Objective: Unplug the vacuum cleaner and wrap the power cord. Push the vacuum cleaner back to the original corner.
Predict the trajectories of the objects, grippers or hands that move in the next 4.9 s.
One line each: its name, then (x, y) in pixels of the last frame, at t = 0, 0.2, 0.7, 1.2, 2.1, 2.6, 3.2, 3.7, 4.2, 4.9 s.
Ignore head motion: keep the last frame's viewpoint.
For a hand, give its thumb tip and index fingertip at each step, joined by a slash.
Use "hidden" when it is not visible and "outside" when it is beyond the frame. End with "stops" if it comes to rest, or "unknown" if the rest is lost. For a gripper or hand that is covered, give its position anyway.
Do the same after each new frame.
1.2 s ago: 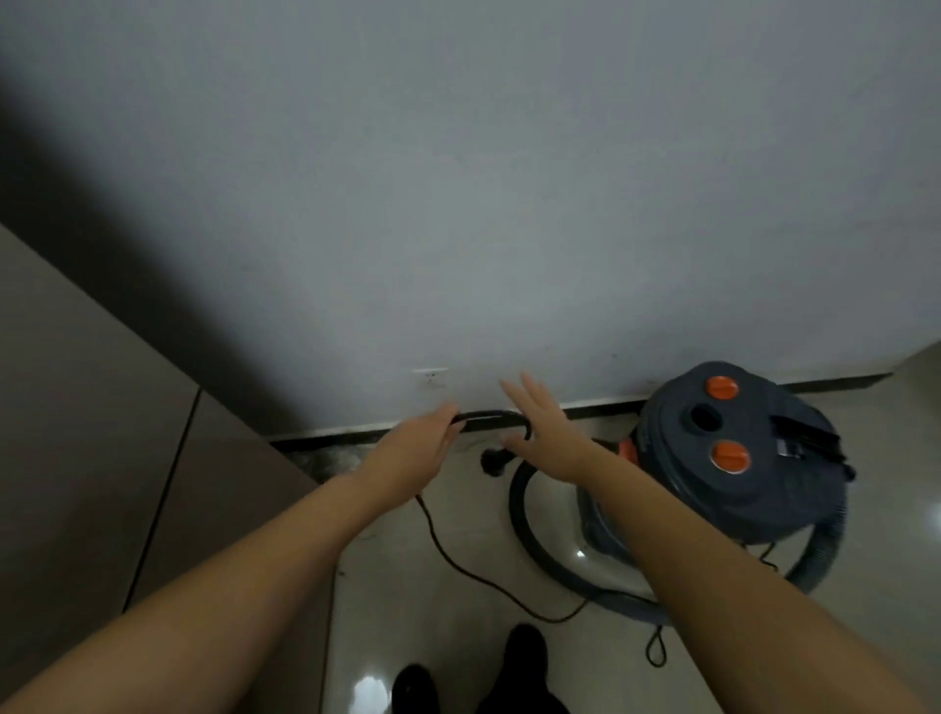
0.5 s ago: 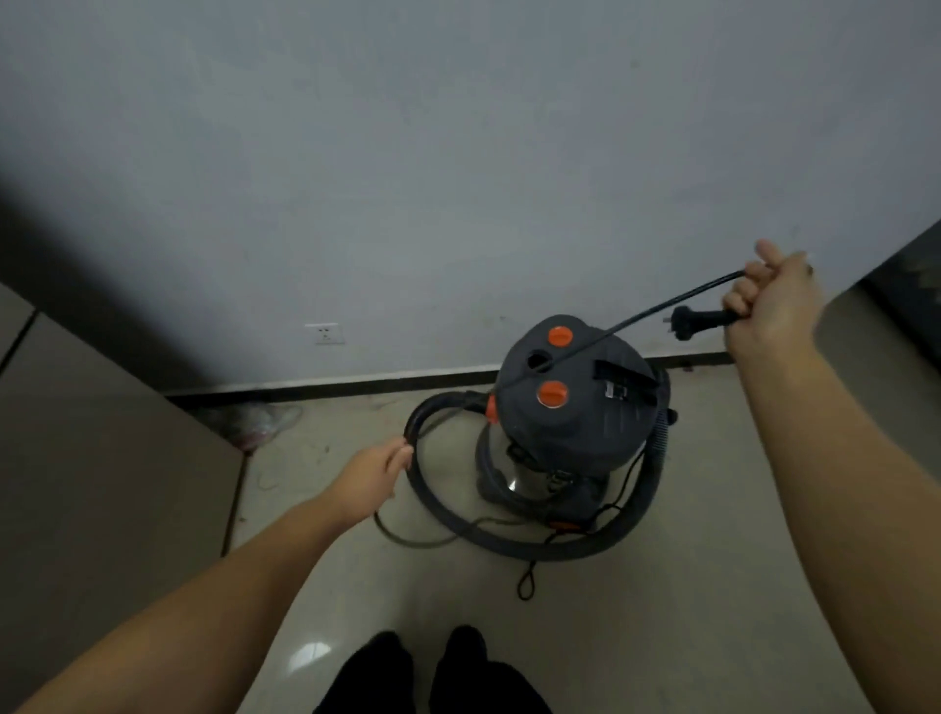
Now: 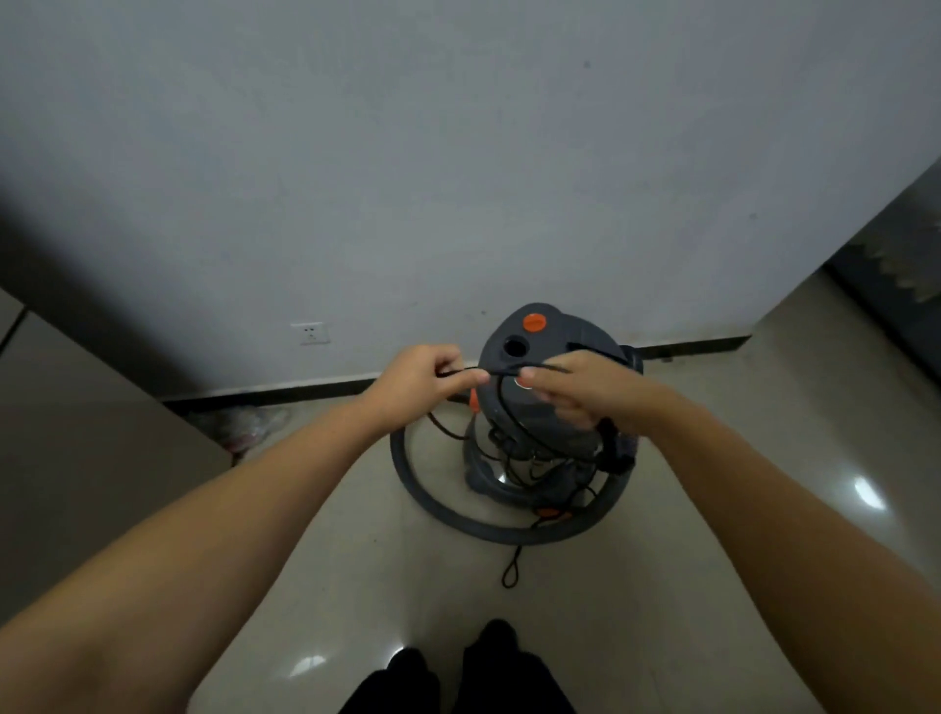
black power cord with plug: (507, 386) (652, 310) (834, 315) (858, 326) (815, 294) (866, 242) (701, 281) (625, 323) (588, 378) (598, 390)
left hand: (488, 372)/(448, 383) (451, 380)/(442, 404) (721, 400)/(688, 415) (717, 341)/(710, 367) (791, 308)/(802, 308) (783, 288)/(749, 253) (657, 266)/(672, 268) (602, 382)/(601, 374) (581, 390)/(566, 398) (588, 406)/(561, 423)
right hand: (518, 366)/(541, 400) (728, 271)/(742, 303) (797, 276)/(783, 307) (866, 261)/(893, 279) (791, 308)/(799, 312) (838, 225)/(856, 228) (696, 305)/(700, 308) (616, 334)/(619, 327) (597, 366)/(592, 360) (586, 358)/(578, 366)

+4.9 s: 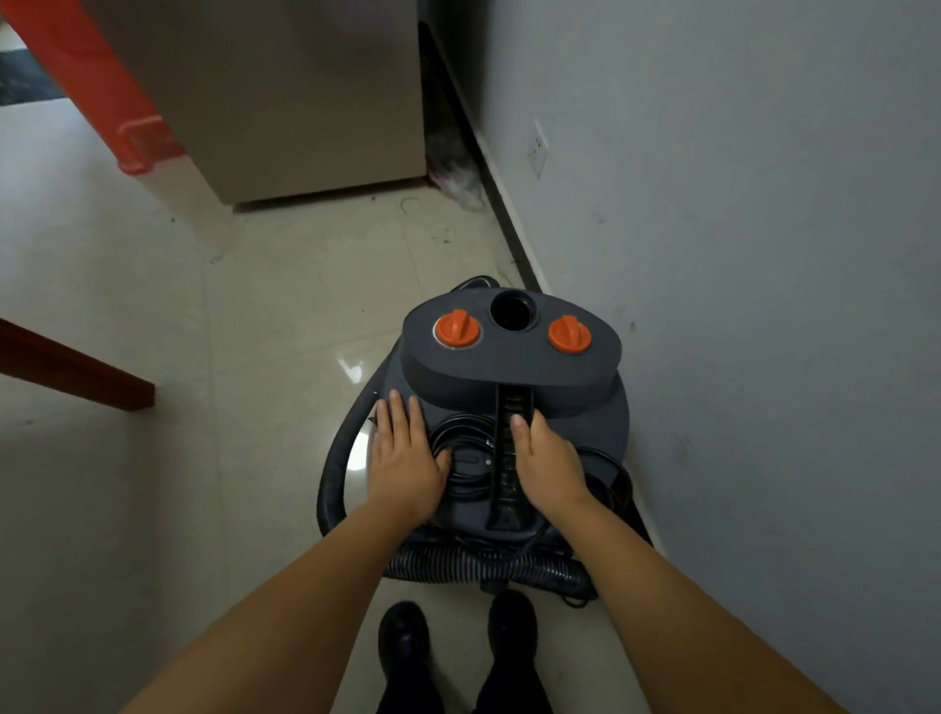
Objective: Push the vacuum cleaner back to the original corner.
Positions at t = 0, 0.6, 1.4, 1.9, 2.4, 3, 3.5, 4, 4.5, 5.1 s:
black power cord with plug: (473, 453) (466, 687) outside outside outside outside outside outside outside outside
gray vacuum cleaner with orange knobs: (500, 420) (500, 565) outside outside outside outside outside outside outside outside
left hand: (445, 440)/(405, 392) (432, 657)/(384, 591) outside outside outside outside outside outside outside outside
right hand: (515, 413)/(514, 416) (517, 652)/(517, 629) outside outside outside unknown

